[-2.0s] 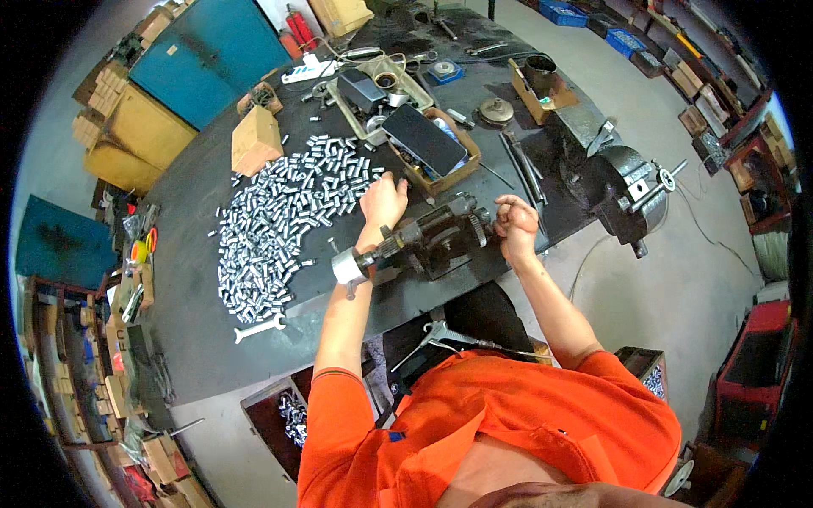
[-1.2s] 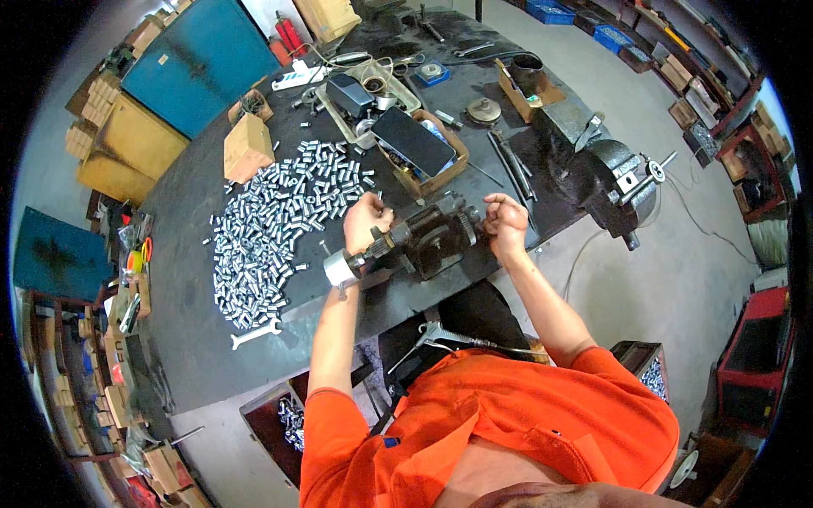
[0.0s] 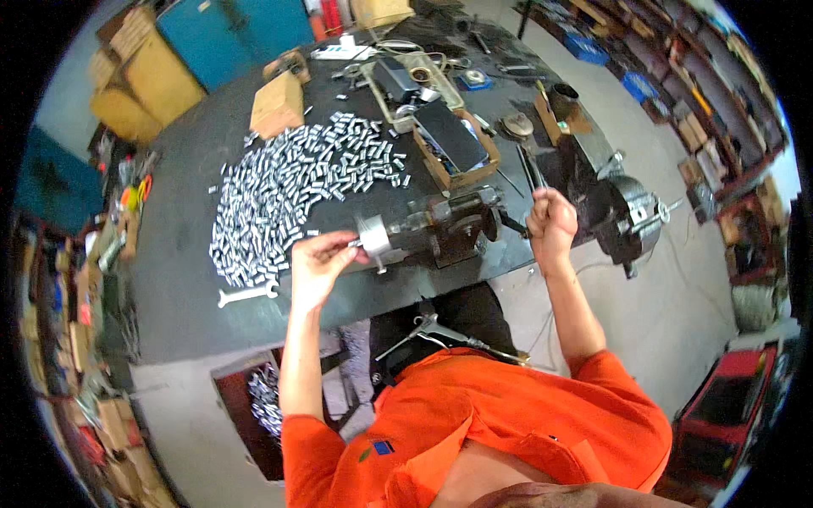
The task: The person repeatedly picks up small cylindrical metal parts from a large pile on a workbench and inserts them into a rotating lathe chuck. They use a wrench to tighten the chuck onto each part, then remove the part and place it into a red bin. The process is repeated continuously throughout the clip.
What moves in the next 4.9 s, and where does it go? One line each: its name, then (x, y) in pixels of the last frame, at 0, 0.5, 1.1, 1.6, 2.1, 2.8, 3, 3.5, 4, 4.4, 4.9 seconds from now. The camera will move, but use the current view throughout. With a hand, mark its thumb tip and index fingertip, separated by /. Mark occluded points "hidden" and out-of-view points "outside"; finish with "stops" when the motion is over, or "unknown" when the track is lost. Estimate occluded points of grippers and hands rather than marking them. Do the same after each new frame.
black hand crank: (516, 226) (496, 194) (510, 232) (513, 180) (516, 219) (518, 228) (511, 187) (521, 231) (509, 212) (513, 218) (514, 217)
small cylindrical metal part: (354, 243) (336, 245) (340, 248) (362, 236) (363, 239) (362, 239) (358, 238) (257, 387) hidden hidden hidden
small cylindrical metal part: hidden hidden hidden hidden hidden hidden hidden hidden hidden (395, 178) (373, 197)
left hand: (353, 252)/(354, 238) (341, 258)/(335, 242) (345, 256)/(338, 240) (363, 242)/(361, 232) (358, 231)/(364, 251) (352, 237)/(361, 255) (342, 239)/(351, 257) (257, 384)/(255, 392) (385, 189)/(376, 190) (395, 191)/(395, 183) (380, 204)/(377, 198)
right hand: (551, 197)/(537, 194) (514, 155)/(505, 144) (541, 209)/(531, 204) (537, 145)/(525, 140) (524, 194)/(516, 193) (537, 203)/(527, 204) (509, 167)/(501, 165) (556, 204)/(542, 203) (519, 195)/(510, 189) (525, 203)/(516, 201) (526, 202)/(517, 201)

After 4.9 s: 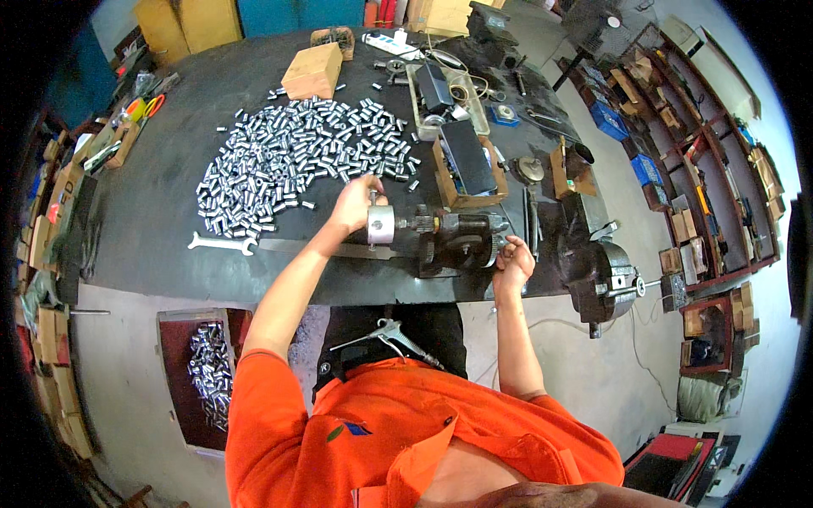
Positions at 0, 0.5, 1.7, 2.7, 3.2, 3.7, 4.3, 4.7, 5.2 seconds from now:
black hand crank: (503, 251) (506, 252) (520, 236) (521, 189) (528, 230) (509, 217) (502, 253) stops
small cylindrical metal part: (379, 190) (367, 223) (381, 222) hidden hidden (369, 223) (356, 228) (217, 325) hidden
left hand: (383, 200)/(382, 193) (359, 225)/(363, 218) (375, 214)/(376, 218) (375, 196)/(370, 199) (371, 206)/(376, 214) (362, 207)/(364, 236) (344, 216)/(346, 241) (220, 324)/(223, 338) (280, 252)/(273, 246)
right hand: (519, 241)/(511, 238) (520, 243)/(512, 236) (513, 208)/(504, 198) (537, 159)/(528, 152) (560, 211)/(548, 201) (518, 191)/(509, 189) (522, 239)/(511, 237) stops

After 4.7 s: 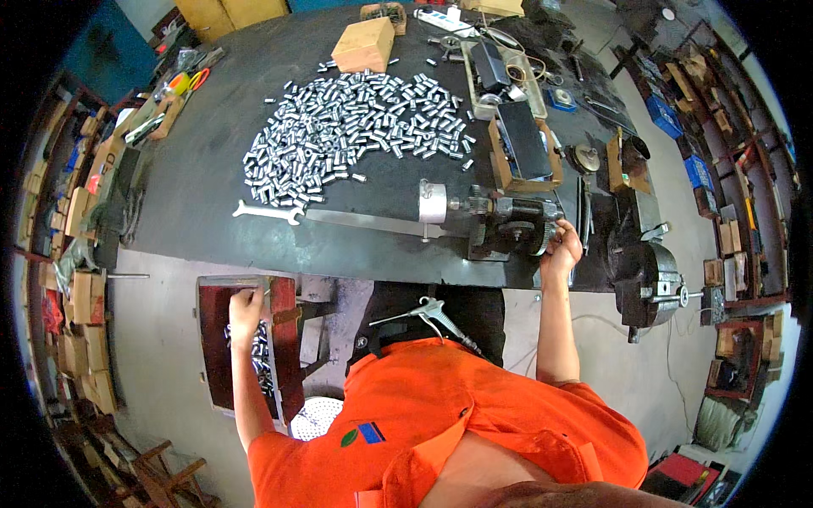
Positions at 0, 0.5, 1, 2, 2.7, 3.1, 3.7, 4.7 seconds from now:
black hand crank: (553, 236) (555, 236) (556, 241) (574, 237) (561, 233) (577, 215) (567, 191) (558, 213)
small cylindrical metal part: hidden hidden (396, 187) (422, 199) (423, 198) (422, 199) (425, 193) hidden
left hand: (261, 290)/(262, 304) (326, 222)/(320, 216) (390, 190)/(390, 184) (416, 202)/(423, 195) (418, 199)/(420, 191) (416, 201)/(419, 194) (420, 188)/(416, 200) (419, 185)/(409, 201)
right hand: (567, 227)/(561, 220) (568, 229)/(562, 220) (571, 233)/(564, 225) (600, 236)/(592, 227) (571, 222)/(565, 217) (608, 189)/(598, 182) (584, 167)/(575, 160) (560, 190)/(549, 187)

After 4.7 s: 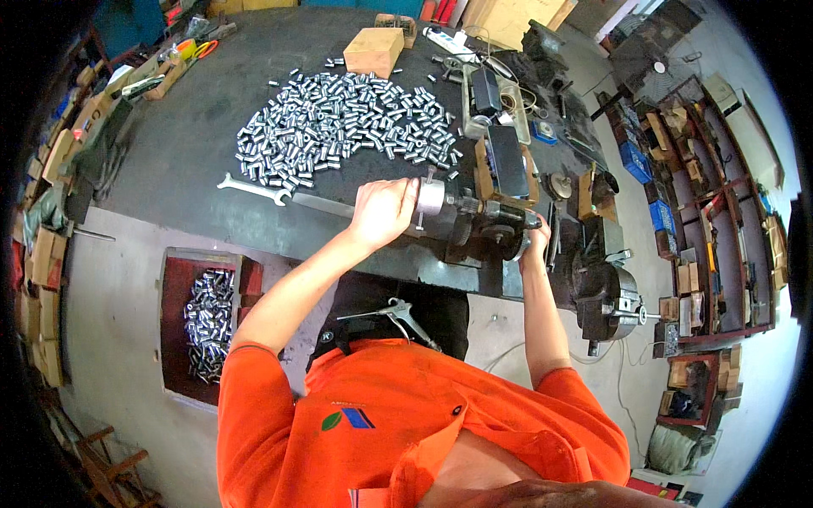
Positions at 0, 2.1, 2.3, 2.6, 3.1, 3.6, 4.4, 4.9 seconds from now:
black hand crank: (531, 231) (520, 254) (518, 254) (519, 254) (518, 255) (528, 256) (549, 234) (532, 255)
small cylindrical metal part: hidden hidden hidden hidden (450, 176) (402, 188) (414, 195) (418, 195)
left hand: (417, 181)/(403, 196) (189, 296)/(186, 307) (209, 228)/(210, 220) (385, 167)/(389, 163) (447, 181)/(440, 175) (393, 188)/(396, 181) (408, 199)/(413, 189) (411, 199)/(415, 190)
right hand: (535, 211)/(525, 207) (535, 246)/(530, 239) (533, 247)/(530, 239) (534, 248)/(529, 241) (533, 251)/(530, 242) (537, 248)/(533, 241) (582, 212)/(570, 203) (548, 249)/(542, 243)

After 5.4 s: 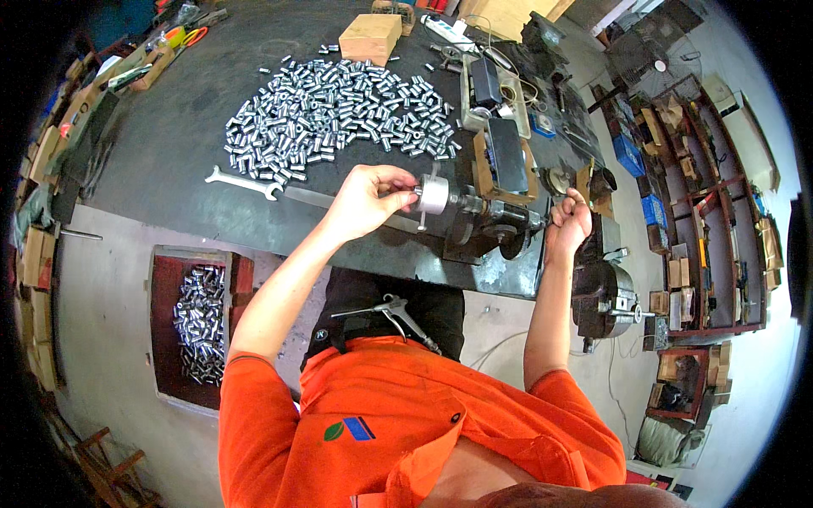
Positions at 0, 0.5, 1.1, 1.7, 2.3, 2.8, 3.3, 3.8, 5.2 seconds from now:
black hand crank: (546, 221) (547, 247) (536, 222) (523, 251) (520, 247) (522, 248) (521, 248) (522, 248) (536, 220)
small cylindrical metal part: hidden hidden hidden hidden hidden hidden hidden (400, 167) (417, 190)
left hand: (410, 196)/(415, 187) (414, 186)/(410, 185) (417, 178)/(401, 203) (402, 176)/(392, 202) (213, 261)/(205, 255) (387, 139)/(378, 136) (386, 148)/(376, 144) (397, 168)/(399, 161) (414, 189)/(415, 187)
right hand: (576, 201)/(571, 192) (580, 233)/(573, 226) (540, 204)/(532, 200) (542, 243)/(535, 240) (531, 238)/(526, 229) (534, 241)/(528, 233) (534, 241)/(528, 234) (535, 240)/(529, 233) (541, 201)/(536, 194)

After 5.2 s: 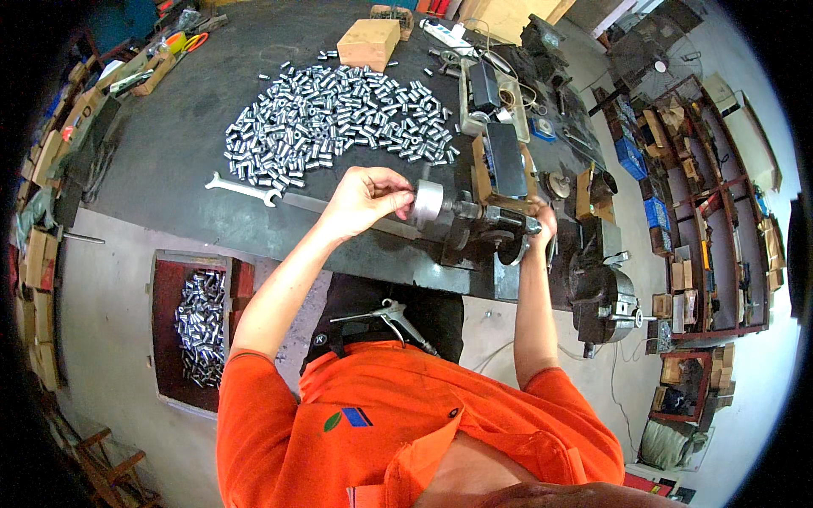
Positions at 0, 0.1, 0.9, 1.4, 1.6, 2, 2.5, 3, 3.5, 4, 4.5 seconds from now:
black hand crank: (535, 225) (528, 238) (543, 221) (526, 263) (532, 225) (541, 254) (524, 266) (520, 261) stops
small cylindrical metal part: (412, 197) (410, 197) (411, 198) (410, 200) (411, 197) (405, 196) (301, 214) hidden hidden hidden hidden
left hand: (408, 196)/(411, 194) (408, 195)/(409, 194) (408, 200)/(408, 199) (411, 185)/(400, 213) (410, 180)/(401, 209) (405, 179)/(398, 207) (294, 201)/(295, 222) (192, 286)/(188, 293) (380, 172)/(374, 168) (408, 163)/(403, 155) (394, 174)/(394, 169)
right hand: (540, 205)/(534, 199) (533, 221)/(527, 217) (572, 202)/(566, 193) (551, 255)/(545, 248) (536, 205)/(531, 203) (581, 245)/(572, 236) (546, 254)/(541, 248) (674, 405)/(667, 428) (623, 362)/(577, 352) (567, 335)/(533, 320) (539, 280)/(532, 271)

